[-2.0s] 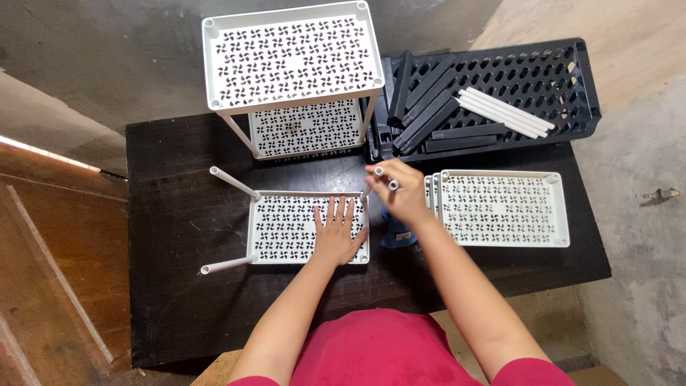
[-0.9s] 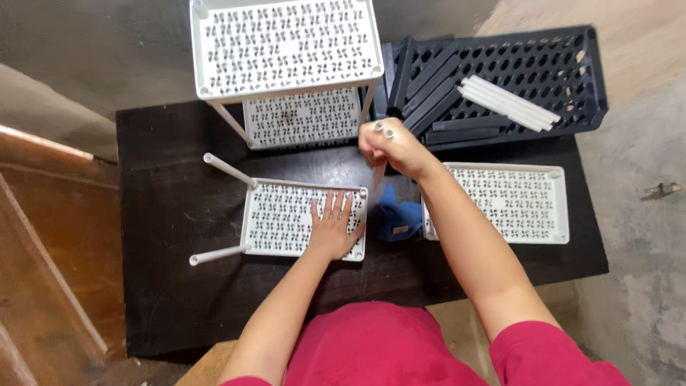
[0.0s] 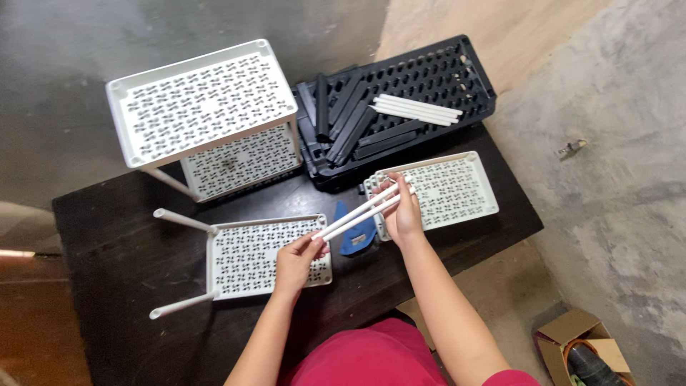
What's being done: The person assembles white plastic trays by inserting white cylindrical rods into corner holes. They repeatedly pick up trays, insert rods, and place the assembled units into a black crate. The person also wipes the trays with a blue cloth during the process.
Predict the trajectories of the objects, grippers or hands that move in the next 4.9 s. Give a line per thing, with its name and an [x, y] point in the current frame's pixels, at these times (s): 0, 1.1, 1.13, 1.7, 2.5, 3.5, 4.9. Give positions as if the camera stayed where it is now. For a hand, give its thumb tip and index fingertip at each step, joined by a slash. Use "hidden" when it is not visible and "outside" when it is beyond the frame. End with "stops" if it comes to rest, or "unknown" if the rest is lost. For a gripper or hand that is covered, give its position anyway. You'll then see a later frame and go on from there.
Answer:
white perforated plastic tray: [268, 257] [268, 257] [268, 257] [268, 257] [270, 261] [290, 254] [297, 255]
pair of white rods: [362, 212] [423, 102] [422, 101] [427, 95] [427, 104] stops
white cylindrical rod: [182, 305] [182, 305] [182, 305] [182, 305] [182, 305] [182, 305] [200, 314]
left hand: [320, 241]/[322, 233] [390, 96]/[378, 91] [390, 94]/[379, 89] [405, 87]/[389, 78] [306, 243]/[294, 237] [255, 296]/[220, 285] [253, 288]/[249, 264]
right hand: [404, 180]/[395, 177] [467, 99]/[465, 98] [467, 98]/[465, 98] [469, 97]/[467, 99] [377, 203]/[376, 200] [287, 265]/[287, 247] [200, 331]/[199, 315]

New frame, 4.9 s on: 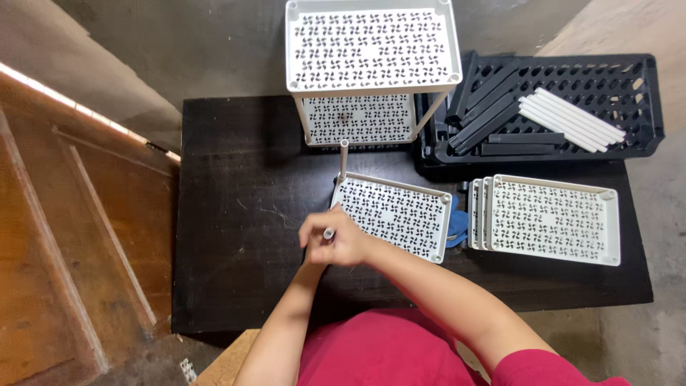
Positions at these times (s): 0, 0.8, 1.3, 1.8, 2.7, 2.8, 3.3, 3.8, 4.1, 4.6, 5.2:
white cylindrical rod: [328, 236] [354, 178] [331, 184] [324, 183] [403, 212] [407, 212] [434, 203] [500, 206] [546, 184] [578, 124] [583, 110]
white cylindrical rod: [344, 160] [344, 160] [333, 171] [320, 176] [403, 192] [404, 194] [421, 203] [491, 200] [543, 177] [577, 117] [588, 101]
left hand: [338, 233]/[341, 209] [349, 200]/[341, 178] [346, 190]/[345, 185] [345, 193]/[339, 180] [386, 214]/[385, 206] [387, 216]/[387, 214] [405, 224]/[403, 221] [471, 215]/[466, 210] [506, 178]/[499, 170] [537, 109]/[530, 103] [551, 82]/[541, 74]
right hand: [310, 252]/[308, 237] [323, 181]/[336, 159] [322, 168]/[328, 173] [304, 173]/[322, 191] [433, 156]/[417, 175] [436, 160]/[416, 175] [458, 164]/[443, 174] [528, 190]/[518, 194] [583, 179]/[575, 181] [613, 130]/[613, 127] [617, 124]/[615, 123]

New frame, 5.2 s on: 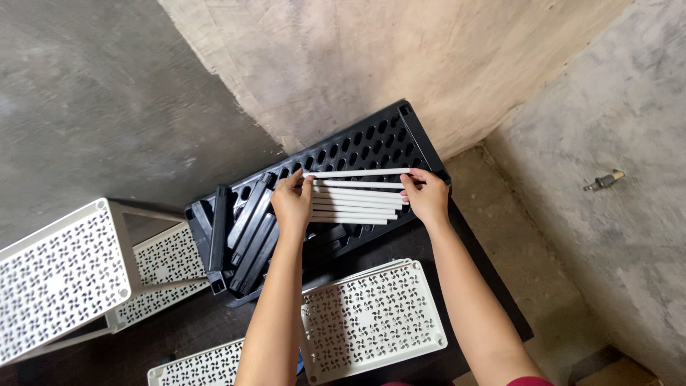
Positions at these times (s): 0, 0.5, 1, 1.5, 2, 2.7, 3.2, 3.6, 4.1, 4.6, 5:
white perforated plastic tray: [209, 371] [209, 371] [209, 371] outside outside [365, 315] [360, 309] [357, 314] [360, 323] stops
white perforated plastic tray: [51, 283] [51, 283] [51, 283] [51, 283] [51, 283] [51, 283] [51, 283] [51, 283] [51, 283] [51, 283] [73, 302]
white rack base with upright rods: [159, 274] [159, 274] [159, 274] [159, 274] [159, 274] [159, 274] [159, 274] [159, 274] [159, 274] [169, 286] [161, 315]
left hand: [309, 177]/[300, 169] [318, 235]/[314, 226] [247, 339]/[246, 334] outside outside [310, 354]/[287, 309] [308, 347]/[292, 318] [307, 346]/[297, 322] [271, 362]/[261, 340] [190, 338]/[162, 311] [171, 352]/[157, 334]
right hand: [403, 177]/[406, 173] [406, 217]/[409, 212] [299, 367]/[303, 360] outside/[288, 364] [275, 385]/[282, 370] [442, 315]/[448, 300] [420, 308]/[441, 283] [415, 312]/[441, 290] [274, 380]/[278, 358] [196, 374]/[195, 335] [199, 370]/[200, 334]

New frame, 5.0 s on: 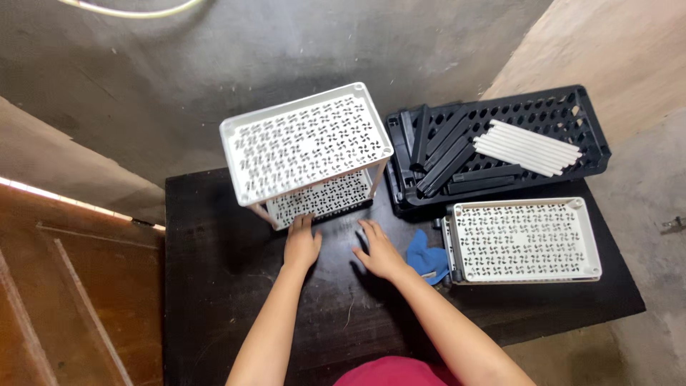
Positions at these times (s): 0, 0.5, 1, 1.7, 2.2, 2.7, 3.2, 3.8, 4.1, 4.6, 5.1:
white perforated plastic tray: [307, 144] [315, 187] [339, 204] [345, 206] [346, 207] [357, 217] [366, 220] stops
white rack base with upright rods: [320, 198] [327, 236] [344, 258] [356, 254] [365, 253] [373, 255] [358, 263] hidden hidden hidden [337, 296]
left hand: [320, 233]/[312, 214] [323, 267]/[315, 251] [297, 301]/[278, 289] [288, 277]/[292, 254] [275, 283]/[289, 256] [264, 228]/[264, 208] [269, 230]/[286, 219] [276, 228]/[296, 225] [268, 229]/[295, 230] [262, 236]/[294, 243] [295, 242]/[282, 229]
right hand: [354, 250]/[361, 220] [365, 266]/[367, 238] [377, 289]/[374, 264] [292, 285]/[284, 273] [293, 287]/[287, 277] [287, 307]/[304, 286] [282, 270]/[288, 253] [285, 266]/[279, 239] [290, 266]/[280, 234] [294, 265]/[281, 233] [292, 270]/[280, 242]

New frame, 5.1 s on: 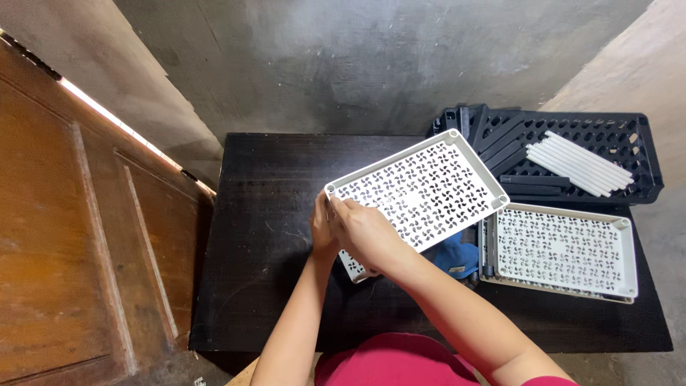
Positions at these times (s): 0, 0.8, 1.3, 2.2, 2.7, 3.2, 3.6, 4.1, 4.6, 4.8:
white perforated plastic tray: [415, 199] [408, 206] [410, 198] [391, 193] [374, 173] [371, 174] [376, 175] [364, 187] stops
white rack base with upright rods: [370, 263] [357, 269] [376, 257] [409, 234] [364, 225] [357, 227] [368, 218] hidden hidden hidden
left hand: [342, 203]/[332, 190] [338, 207]/[323, 193] [318, 201]/[314, 180] [427, 237]/[429, 229] [452, 232]/[444, 214] [457, 228]/[448, 217] [429, 246]/[417, 238] [446, 231]/[451, 194] stops
right hand: [340, 224]/[334, 197] [333, 235]/[325, 205] [327, 218]/[326, 192] [480, 214]/[469, 194] [434, 227]/[422, 216] [429, 224]/[411, 218] [443, 200]/[449, 180] [422, 210]/[433, 197] stops

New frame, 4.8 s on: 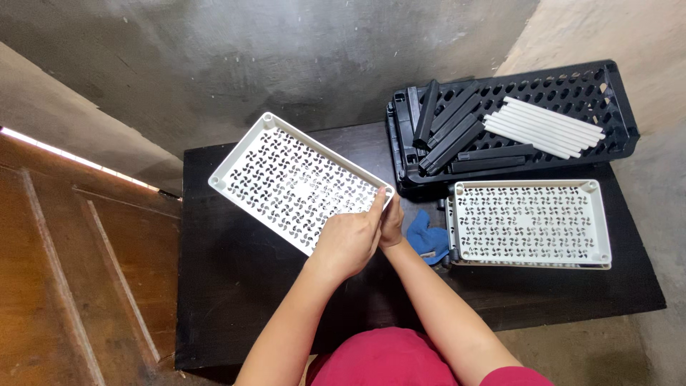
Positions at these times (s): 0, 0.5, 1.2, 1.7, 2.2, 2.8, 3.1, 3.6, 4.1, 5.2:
white perforated plastic tray: [302, 189] [306, 187] [306, 187] [313, 188] [348, 178] [335, 187] [340, 185] [344, 186] [342, 178] [353, 187]
left hand: [379, 225]/[379, 188] [382, 228]/[389, 197] [383, 225]/[391, 199] [347, 196]/[343, 176] [248, 186]/[225, 168] [246, 199]/[256, 181] [251, 224]/[258, 191] [269, 233]/[259, 200] [260, 223]/[254, 192] [244, 190]/[260, 171]
right hand: [374, 202]/[385, 188] [383, 201]/[384, 196] [385, 201]/[392, 191] [373, 242]/[361, 221] [416, 210]/[395, 211] [416, 206]/[418, 182] [426, 202]/[423, 175] [430, 201]/[425, 174] [434, 185]/[427, 163] [453, 213]/[449, 193]

